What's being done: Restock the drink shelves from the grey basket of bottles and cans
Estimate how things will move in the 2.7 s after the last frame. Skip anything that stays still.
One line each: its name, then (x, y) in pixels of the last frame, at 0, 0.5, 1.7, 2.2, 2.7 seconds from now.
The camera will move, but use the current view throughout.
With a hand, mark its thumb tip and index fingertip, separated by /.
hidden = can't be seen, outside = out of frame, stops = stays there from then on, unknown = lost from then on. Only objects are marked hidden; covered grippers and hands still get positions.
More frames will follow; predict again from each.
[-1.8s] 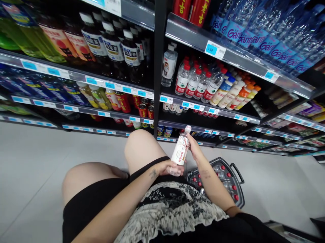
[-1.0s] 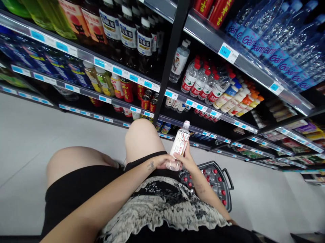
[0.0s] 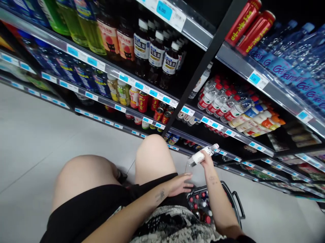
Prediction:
clear bottle with white and pink label: (202, 156) (201, 132) (197, 125) stops
right hand: (200, 150)/(203, 150) (196, 131)/(204, 129) (199, 123)/(199, 122) unknown

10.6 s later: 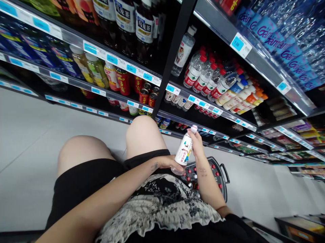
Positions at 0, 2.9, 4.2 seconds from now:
clear bottle with white label and colorful print: (185, 150) (191, 142) (169, 103)
left hand: (183, 172)/(186, 168) (181, 154)/(183, 147) (177, 150)/(180, 149)
right hand: (188, 130)/(188, 129) (191, 136)/(197, 132) (167, 99)/(172, 95)

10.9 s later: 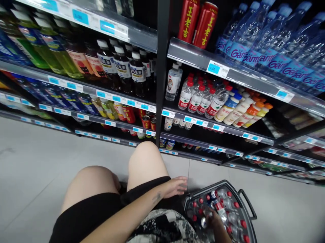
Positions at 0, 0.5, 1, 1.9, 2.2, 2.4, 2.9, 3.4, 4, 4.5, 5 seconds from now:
white-capped water bottle with tiger label: hidden (212, 211) (189, 189) (181, 172) (182, 171) (178, 174) (174, 175) (174, 175) (175, 173) (179, 150) (176, 88)
left hand: (187, 182)/(187, 180) (178, 181)/(183, 179) (177, 177)/(181, 172) unknown

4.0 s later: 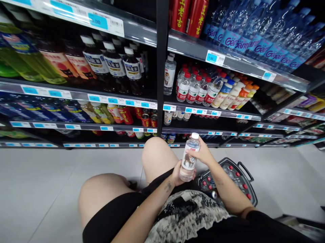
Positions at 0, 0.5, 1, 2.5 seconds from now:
white-capped water bottle with tiger label: (189, 157) (189, 138) (176, 81) (170, 84)
left hand: (185, 159)/(194, 168) (180, 154)/(193, 159) (178, 155)/(192, 160) (174, 154)/(191, 160)
right hand: (186, 152)/(189, 139) (183, 144)/(189, 137) (167, 86)/(177, 80) (166, 102)/(170, 91)

